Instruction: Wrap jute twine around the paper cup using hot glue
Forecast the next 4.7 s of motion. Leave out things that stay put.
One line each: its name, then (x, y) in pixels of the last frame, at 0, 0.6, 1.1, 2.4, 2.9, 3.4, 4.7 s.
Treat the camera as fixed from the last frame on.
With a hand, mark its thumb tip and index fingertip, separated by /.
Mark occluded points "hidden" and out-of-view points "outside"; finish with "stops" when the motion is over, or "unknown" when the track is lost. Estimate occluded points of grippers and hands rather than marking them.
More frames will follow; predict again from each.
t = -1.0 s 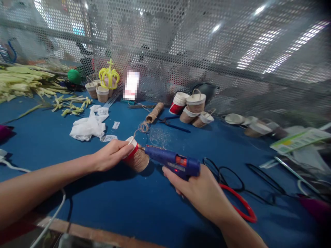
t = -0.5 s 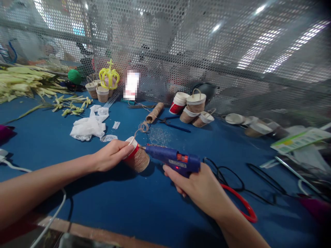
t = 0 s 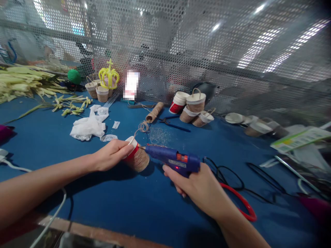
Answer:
twine-wrapped red and white paper cup: (137, 156) (137, 153) (137, 155) (138, 161) (138, 163) (140, 169) (144, 167)
blue hot glue gun: (175, 160) (165, 173) (174, 161) (169, 136) (183, 143) stops
jute twine strand: (142, 128) (142, 128) (142, 128) (142, 128) (149, 139) (150, 142) (146, 144)
left hand: (147, 146)/(145, 160) (150, 144)/(158, 156) (148, 145)/(151, 157) (150, 150)/(152, 164) (152, 151)/(153, 160) (150, 165)/(158, 165) (149, 171)/(158, 172)
right hand: (176, 167)/(182, 177) (169, 177)/(173, 184) (175, 168)/(181, 178) (181, 137)/(184, 146) (165, 135)/(163, 139) (168, 134)/(167, 139) (160, 144)/(159, 149)

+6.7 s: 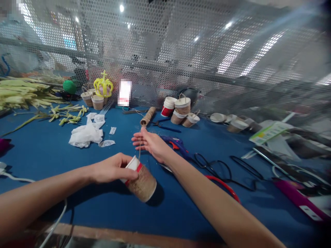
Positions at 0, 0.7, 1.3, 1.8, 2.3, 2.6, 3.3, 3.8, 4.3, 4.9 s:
twine-wrapped red and white paper cup: (140, 180) (137, 166) (133, 162) (133, 160) (136, 168) (140, 176) (139, 182) (135, 168) (131, 155) (131, 156)
blue hot glue gun: (175, 143) (175, 143) (174, 142) (181, 131) (171, 144) (162, 146) (159, 130) (146, 134) (164, 150) (162, 165)
jute twine strand: (141, 142) (137, 126) (134, 130) (134, 130) (134, 130) (134, 130) (147, 145) (135, 143) (135, 131) (135, 131)
left hand: (154, 178)/(157, 179) (151, 160)/(153, 164) (148, 153)/(144, 163) (144, 150)/(142, 161) (148, 157)/(145, 169) (150, 164)/(148, 179) (151, 168)/(145, 184) (146, 155)/(144, 165) (143, 146)/(142, 156) (143, 147)/(146, 158)
right hand: (154, 127)/(147, 137) (156, 119)/(157, 125) (190, 147)/(193, 148) (189, 144)/(191, 143) (172, 153)/(169, 153) (166, 155)/(161, 152) (162, 137)/(159, 136) (152, 141)/(151, 142) (168, 160)/(171, 167) (166, 171)/(167, 173)

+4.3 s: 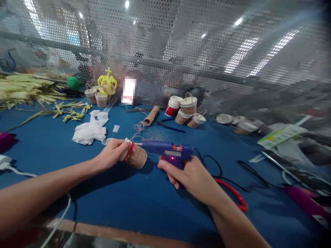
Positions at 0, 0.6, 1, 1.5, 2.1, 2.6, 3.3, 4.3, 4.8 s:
blue hot glue gun: (169, 151) (167, 165) (163, 169) (160, 173) (162, 169) (168, 165) (170, 162) (161, 176) (170, 160)
right hand: (173, 161)/(175, 169) (170, 172)/(172, 174) (170, 175)/(173, 178) (170, 176)/(172, 182) (171, 175)/(174, 180) (173, 172)/(174, 175) (174, 170)/(176, 174) (171, 180)/(171, 183) (176, 165)/(176, 173)

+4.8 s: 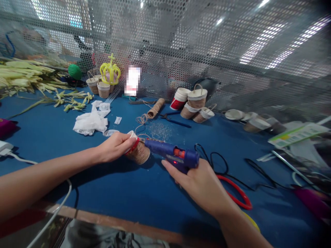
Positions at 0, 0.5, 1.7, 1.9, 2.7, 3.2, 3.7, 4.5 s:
twine-wrapped red and white paper cup: (138, 149) (136, 148) (136, 147) (136, 146) (137, 151) (141, 154) (141, 158) (143, 166)
blue hot glue gun: (173, 154) (167, 162) (178, 156) (195, 128) (173, 128) (176, 131) stops
jute twine strand: (141, 121) (141, 121) (141, 121) (141, 121) (141, 121) (141, 133) (151, 138) (155, 141)
left hand: (150, 139)/(147, 153) (150, 137)/(151, 149) (149, 135)/(151, 144) (148, 134)/(149, 144) (151, 139)/(152, 149) (154, 145)/(144, 159) (156, 147)/(155, 157) (156, 157)/(160, 159)
right hand: (179, 159)/(179, 167) (174, 167)/(177, 172) (179, 162)/(182, 167) (193, 137)/(195, 145) (186, 131)/(190, 139) (158, 139)/(154, 147) (165, 133)/(166, 138) (170, 133)/(172, 140)

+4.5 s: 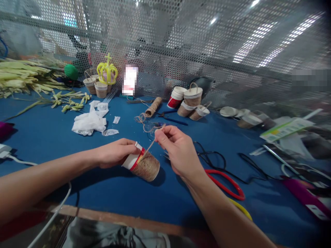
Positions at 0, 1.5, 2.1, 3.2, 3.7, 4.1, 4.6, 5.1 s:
twine-wrapped red and white paper cup: (143, 164) (144, 162) (139, 142) (140, 144) (140, 145) (139, 147) (144, 142) (140, 135)
jute twine strand: (154, 140) (144, 138) (141, 120) stops
left hand: (155, 154)/(159, 157) (155, 159)/(155, 164) (147, 134)/(154, 135) (151, 137)/(156, 141) (146, 136)/(152, 138) (148, 136)/(154, 141) (153, 149)/(163, 147) (149, 139)/(154, 134)
right hand: (168, 131)/(170, 138) (156, 140)/(160, 146) (152, 149)/(156, 135) (154, 149)/(157, 137) (153, 150)/(155, 136) (153, 152)/(155, 140) (157, 143)/(158, 137) (156, 145)/(160, 131)

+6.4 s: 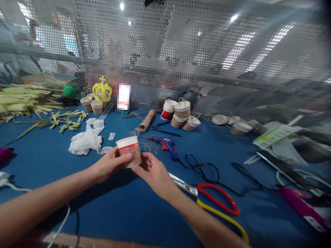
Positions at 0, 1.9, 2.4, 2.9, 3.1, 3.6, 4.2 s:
red and yellow handled scissors: (197, 192) (198, 194) (193, 178) (186, 154) (182, 144) (147, 121) (132, 119)
translucent glue stick: hidden hidden (106, 113) (104, 118) (101, 121) (103, 119) (109, 126)
left hand: (148, 156)/(150, 150) (118, 130)/(116, 128) (119, 126)/(117, 123) (120, 122)/(118, 120) (118, 120)/(117, 123) (121, 116)/(122, 118) (129, 118)/(130, 121)
right hand: (146, 166)/(149, 158) (230, 211)/(209, 187) unknown

